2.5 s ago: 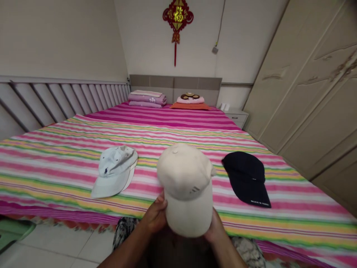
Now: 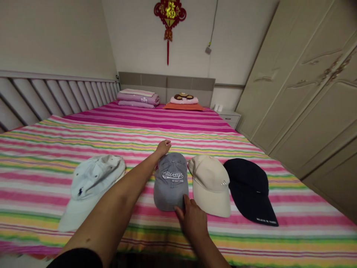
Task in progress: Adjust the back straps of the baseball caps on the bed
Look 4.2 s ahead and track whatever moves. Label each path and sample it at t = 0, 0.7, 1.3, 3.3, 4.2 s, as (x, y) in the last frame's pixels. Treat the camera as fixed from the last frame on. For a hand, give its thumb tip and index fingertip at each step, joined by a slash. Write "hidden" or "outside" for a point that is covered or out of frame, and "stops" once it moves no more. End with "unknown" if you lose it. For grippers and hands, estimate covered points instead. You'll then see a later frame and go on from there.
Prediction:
pale blue polo cap: (91, 186) (91, 186) (91, 188) outside outside
left hand: (173, 142)/(173, 142) (59, 212)/(55, 217) (64, 221)/(61, 221) unknown
right hand: (179, 206)/(184, 196) (179, 225)/(180, 228) (174, 205)/(177, 209) outside outside

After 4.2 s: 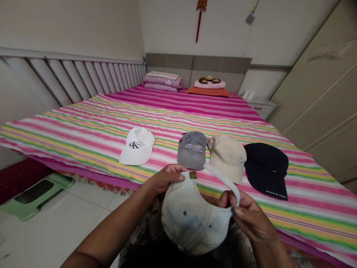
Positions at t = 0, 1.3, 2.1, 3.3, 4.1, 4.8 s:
pale blue polo cap: (195, 212) (195, 221) (196, 222) (197, 223) (198, 227) (198, 227)
left hand: (185, 179)/(189, 174) (197, 183)/(199, 179) (201, 183)/(203, 180) (204, 190)/(206, 181) (209, 192)/(210, 183) (209, 192)/(206, 180)
right hand: (237, 207)/(233, 206) (211, 181)/(213, 190) (210, 186)/(211, 194) (212, 183)/(211, 189) (212, 185)/(213, 193) (214, 184)/(216, 196)

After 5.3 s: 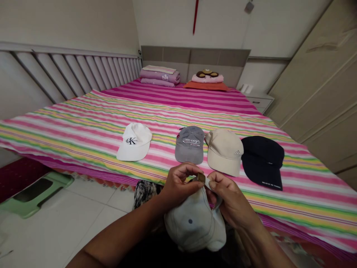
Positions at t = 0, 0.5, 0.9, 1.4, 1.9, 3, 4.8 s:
pale blue polo cap: (194, 220) (192, 220) (192, 217) (191, 217) (191, 216) (186, 217) (191, 184)
left hand: (204, 184)/(201, 174) (202, 186)/(200, 176) (200, 183)/(198, 175) (198, 184)/(198, 176) (199, 185)/(198, 177) (193, 185)/(190, 186) unknown
right hand: (208, 179)/(210, 185) (205, 182)/(207, 188) (205, 181)/(206, 188) (202, 184)/(203, 189) (201, 183)/(202, 187) (196, 183)/(201, 189) (221, 143)/(206, 143)

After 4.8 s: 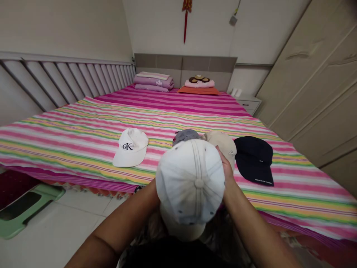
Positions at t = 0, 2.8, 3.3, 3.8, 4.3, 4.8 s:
pale blue polo cap: (190, 186) hidden (179, 188) (173, 178) (154, 142) (157, 141)
white CK cap: (131, 147) (131, 147) (131, 147) (131, 147) (128, 147) (101, 142)

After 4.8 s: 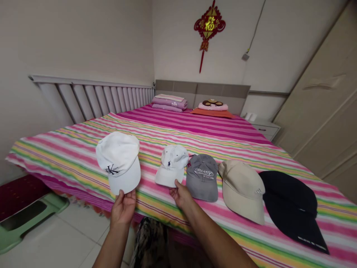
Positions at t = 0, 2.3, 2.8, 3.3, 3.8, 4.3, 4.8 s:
white CK cap: (119, 161) (240, 263) (253, 264) outside outside outside outside
left hand: (123, 190)/(119, 182) (213, 214)/(225, 224) (224, 221)/(231, 222) (212, 223)/(218, 221) (223, 219)/(223, 213) (230, 224)/(231, 221) (235, 233)/(237, 226)

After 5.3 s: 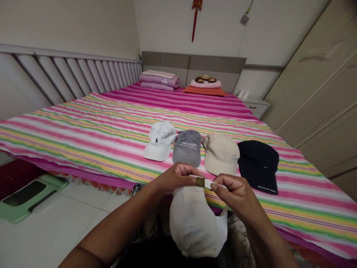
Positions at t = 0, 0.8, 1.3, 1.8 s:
left hand: (199, 181)/(203, 178) (201, 185)/(204, 179) (202, 188)/(205, 179) (203, 188)/(208, 179)
right hand: (211, 184)/(217, 195) (210, 182)/(212, 191) stops

